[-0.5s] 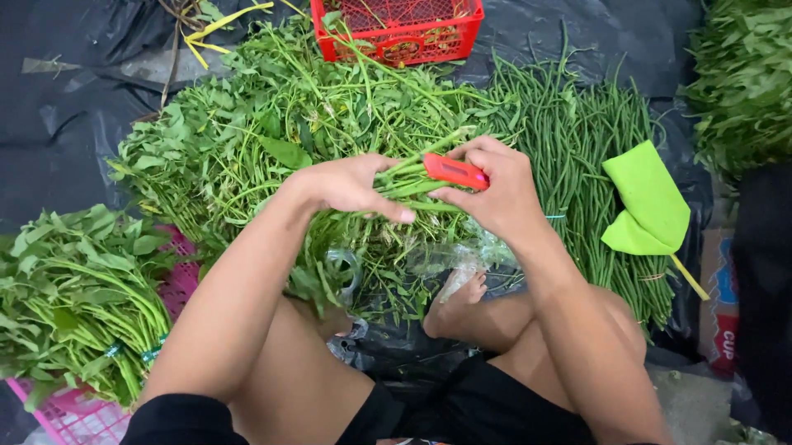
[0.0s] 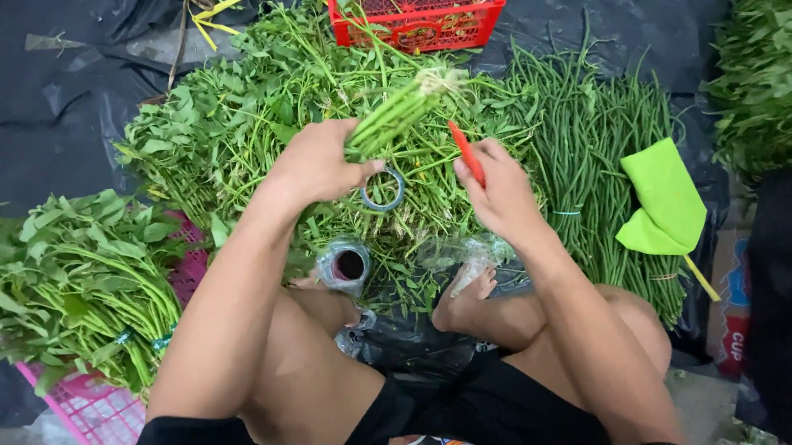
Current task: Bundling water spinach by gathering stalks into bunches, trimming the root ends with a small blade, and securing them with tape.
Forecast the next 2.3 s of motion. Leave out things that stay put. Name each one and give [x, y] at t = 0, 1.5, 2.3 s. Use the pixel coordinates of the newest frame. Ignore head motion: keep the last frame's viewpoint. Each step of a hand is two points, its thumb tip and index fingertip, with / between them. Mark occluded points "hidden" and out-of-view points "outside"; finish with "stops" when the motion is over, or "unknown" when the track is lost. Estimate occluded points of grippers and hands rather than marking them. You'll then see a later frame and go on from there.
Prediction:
bunch of water spinach stalks: [375, 130] [368, 116] [375, 103]
red utility knife: [468, 155] [419, 160] [494, 158]
green printed tape roll: [382, 189] [408, 191] [443, 155]
left hand: [371, 167]/[361, 135] [376, 152]/[357, 135] [412, 162]/[401, 132]
right hand: [459, 162]/[461, 179] [422, 185]/[427, 184] [468, 173]/[491, 160]

